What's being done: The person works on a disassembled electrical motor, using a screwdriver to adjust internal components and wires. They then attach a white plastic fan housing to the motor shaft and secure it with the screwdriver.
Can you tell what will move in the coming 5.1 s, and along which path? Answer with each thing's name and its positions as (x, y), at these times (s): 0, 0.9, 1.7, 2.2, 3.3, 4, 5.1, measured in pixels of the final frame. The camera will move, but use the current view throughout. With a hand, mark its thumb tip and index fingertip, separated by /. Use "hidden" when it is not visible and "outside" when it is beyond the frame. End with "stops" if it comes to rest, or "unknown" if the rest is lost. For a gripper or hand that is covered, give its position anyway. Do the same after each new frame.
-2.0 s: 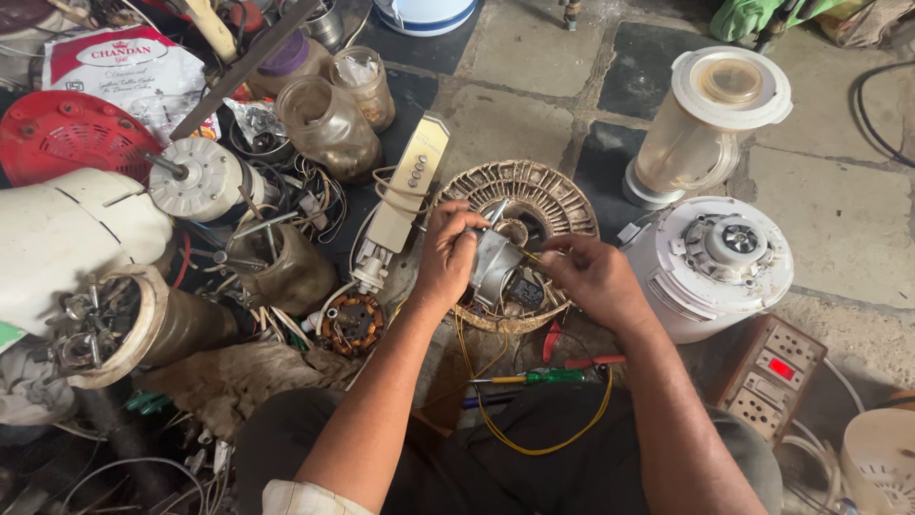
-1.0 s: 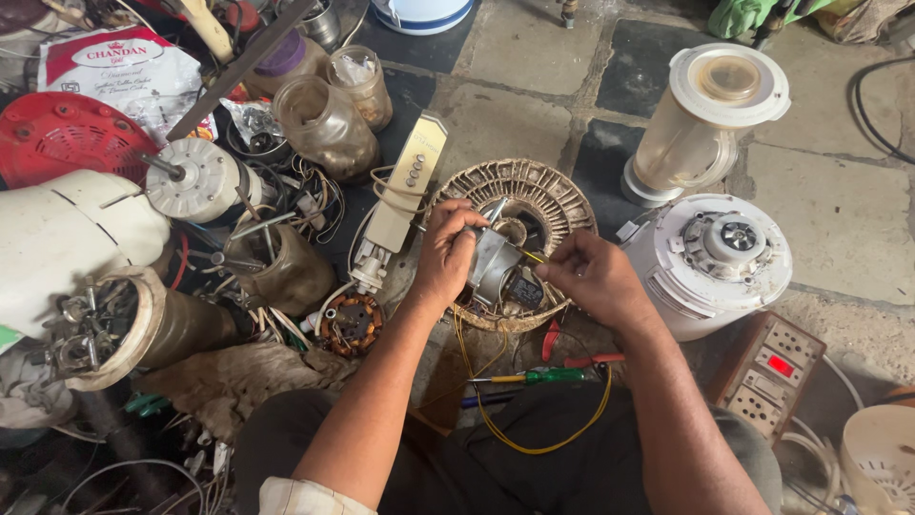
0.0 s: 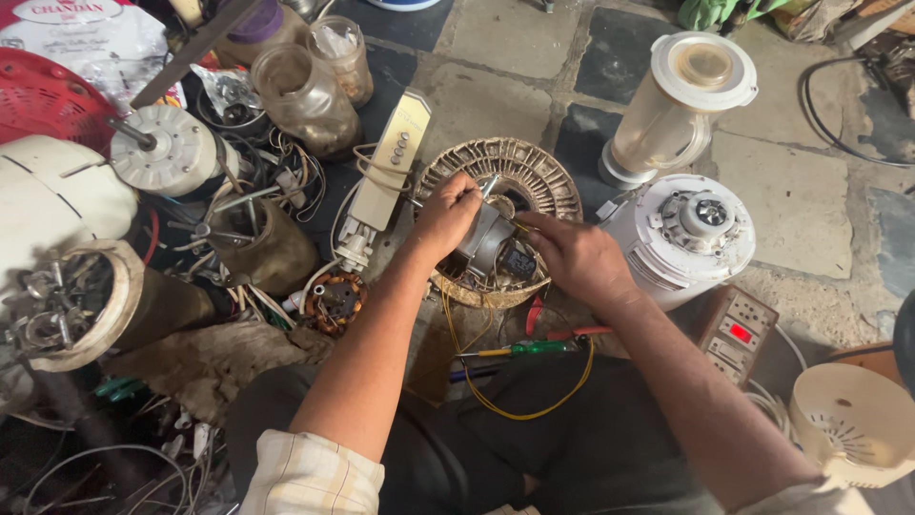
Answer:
silver electric fan motor: (486, 237) (484, 242) (475, 222) (474, 236) stops
small yellow screwdriver: (522, 229) hidden hidden (605, 214) (559, 258) (561, 255) (554, 253)
left hand: (478, 195)/(474, 196) (477, 196)/(472, 196) (423, 188)/(390, 172) (410, 192)/(416, 190) (408, 189)/(419, 189) (412, 187)/(415, 191) (399, 175)/(404, 197)
right hand: (528, 239)/(520, 215) (541, 253)/(514, 220) (609, 224)/(595, 226) (604, 224)/(597, 226) (519, 285)/(545, 237) (525, 287)/(554, 237) (518, 287)/(540, 237)

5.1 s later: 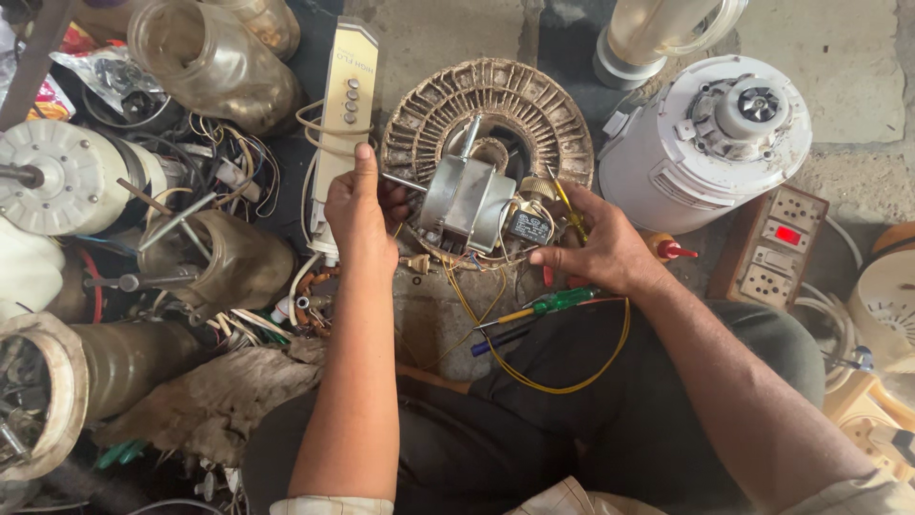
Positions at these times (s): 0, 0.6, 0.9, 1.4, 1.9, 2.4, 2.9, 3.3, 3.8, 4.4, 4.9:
left hand: (362, 150)/(375, 172) (374, 159)/(384, 159) (375, 167)/(382, 156) (366, 150)/(384, 167) (378, 152)/(391, 173) (377, 172)/(387, 158) (380, 155)/(386, 153) (392, 165)/(393, 173) (384, 167)/(394, 152) (381, 162)/(390, 157) (375, 151)/(386, 180)
right hand: (535, 258)/(547, 188) (544, 258)/(553, 185) (544, 260)/(558, 187) (543, 259)/(555, 185) (542, 258)/(554, 187) (541, 260)/(560, 185) (544, 258)/(567, 181) (548, 258)/(566, 186) (547, 252)/(567, 181) (542, 255)/(567, 182) (541, 256)/(558, 186)

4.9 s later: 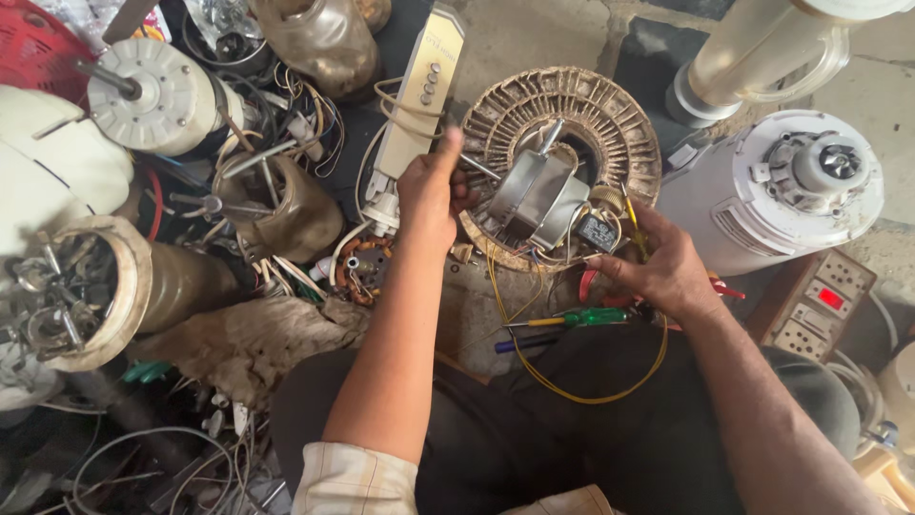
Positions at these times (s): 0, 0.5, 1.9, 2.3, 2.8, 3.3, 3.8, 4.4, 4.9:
small yellow screwdriver: (633, 219) hidden (469, 331) stops
left hand: (450, 133)/(451, 162) (46, 152)/(159, 148) (161, 136)/(237, 140) (317, 99)/(350, 119) (355, 101)/(382, 121) (468, 122)/(474, 157) (470, 126)/(478, 145) (475, 127)/(479, 152) (472, 130)/(479, 159)
right hand: (593, 263)/(618, 200) (603, 307)/(612, 311) (471, 251)/(469, 235) (459, 238)/(459, 230) (475, 261)/(482, 250) (547, 131)/(559, 122) (504, 142)/(487, 114) (497, 150)/(483, 121) (493, 154)/(469, 133)

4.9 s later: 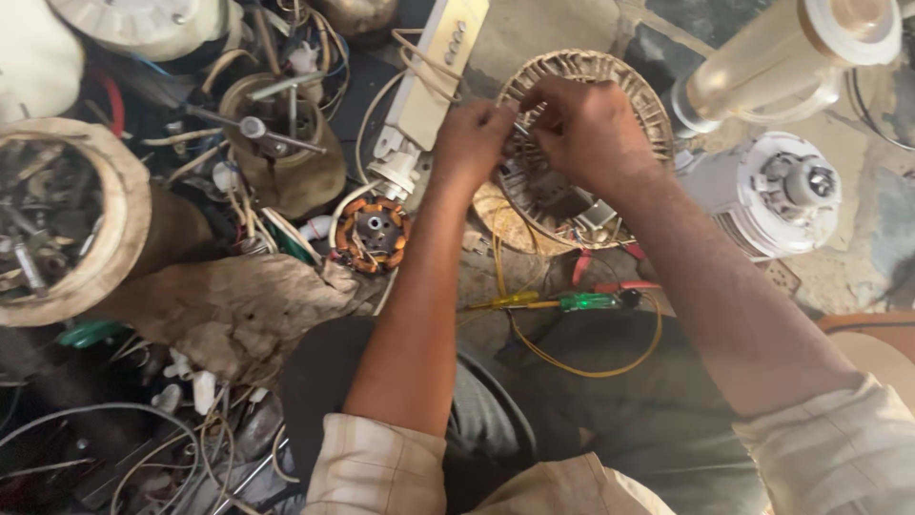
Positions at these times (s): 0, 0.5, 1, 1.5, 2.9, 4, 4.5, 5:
silver electric fan motor: (566, 186) (582, 174) (591, 176) (587, 164) (576, 169) (589, 179) (593, 180) (611, 169)
green-handled screwdriver: (572, 302) (565, 308) (561, 312) (689, 203) (630, 67) (537, 297) stops
red-handled pliers: (612, 290) (612, 290) (612, 290) (612, 290) (612, 290) (596, 306) (580, 310) (668, 288)
left hand: (512, 104)/(507, 136) (509, 98)/(516, 121) (520, 110)/(523, 125) (514, 100)/(518, 106) (521, 98)/(521, 106) (534, 110)/(516, 137) (531, 122)/(535, 114) (585, 109)/(531, 110)
right hand: (541, 131)/(526, 103) (548, 320)/(535, 313) (586, 297)/(569, 286) (647, 223)/(668, 192) (597, 77)/(622, 46) (594, 285)/(589, 272) (584, 307)/(575, 290) (697, 277)/(703, 263)

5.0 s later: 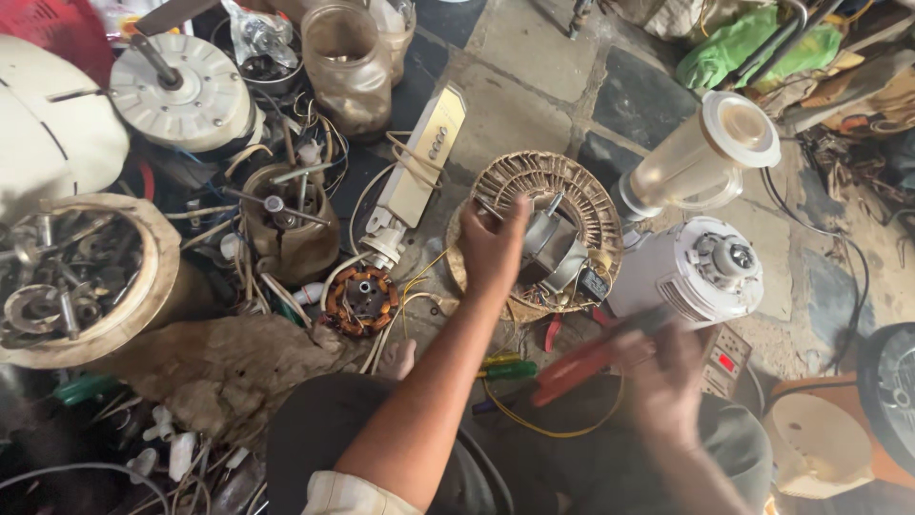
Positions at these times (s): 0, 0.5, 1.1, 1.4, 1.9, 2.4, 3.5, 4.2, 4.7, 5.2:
silver electric fan motor: (549, 250) (555, 237) (545, 228) (549, 239) (550, 238) (544, 243) (543, 245) (540, 248) (552, 242) (596, 219)
red-handled pliers: (608, 351) (559, 141) (612, 106) (607, 133) (624, 135) (654, 207) (623, 276) (619, 287) (624, 294) (714, 290)
left hand: (525, 203)/(483, 203) (558, 215)/(526, 193) (501, 183)/(506, 193) (465, 186)/(507, 184) (504, 182)/(507, 202) (485, 189)/(498, 183) (484, 182)/(483, 194) (461, 190)/(455, 203) (578, 241)/(536, 215) (622, 255)/(561, 164)
right hand: (627, 339)/(630, 327) (564, 150)/(548, 120) (600, 122)/(600, 99) (612, 144)/(604, 131) (616, 150)/(617, 120) (633, 232)/(648, 224) (589, 285)/(599, 278) (584, 285)/(589, 291) (590, 294)/(582, 297) (664, 283)/(668, 290)

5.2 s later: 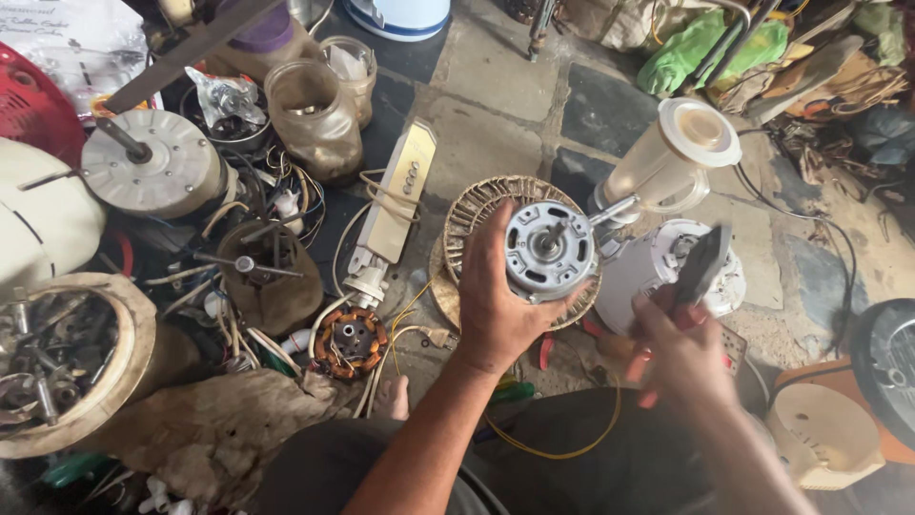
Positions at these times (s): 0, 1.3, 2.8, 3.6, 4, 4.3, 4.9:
silver electric fan motor: (548, 250) (529, 242) (491, 284) (496, 260) (489, 262) (494, 258) (497, 271)
green-handled screwdriver: (512, 391) (512, 391) (477, 425) (605, 335) (581, 303) (575, 300) (575, 308)
red-handled pliers: (686, 300) (698, 257) (640, 311) stops
left hand: (580, 281)/(504, 203) (561, 275)/(484, 203) (504, 260)/(435, 253) (502, 227)/(498, 222) (491, 223)/(485, 220) (491, 222)/(487, 216) (505, 224)/(497, 222)
right hand: (636, 298)/(643, 304) (666, 293)/(694, 269) (499, 434)/(484, 401) (616, 352)/(600, 342) (598, 321)/(587, 292) (587, 314)/(581, 286) (579, 323)/(577, 290)

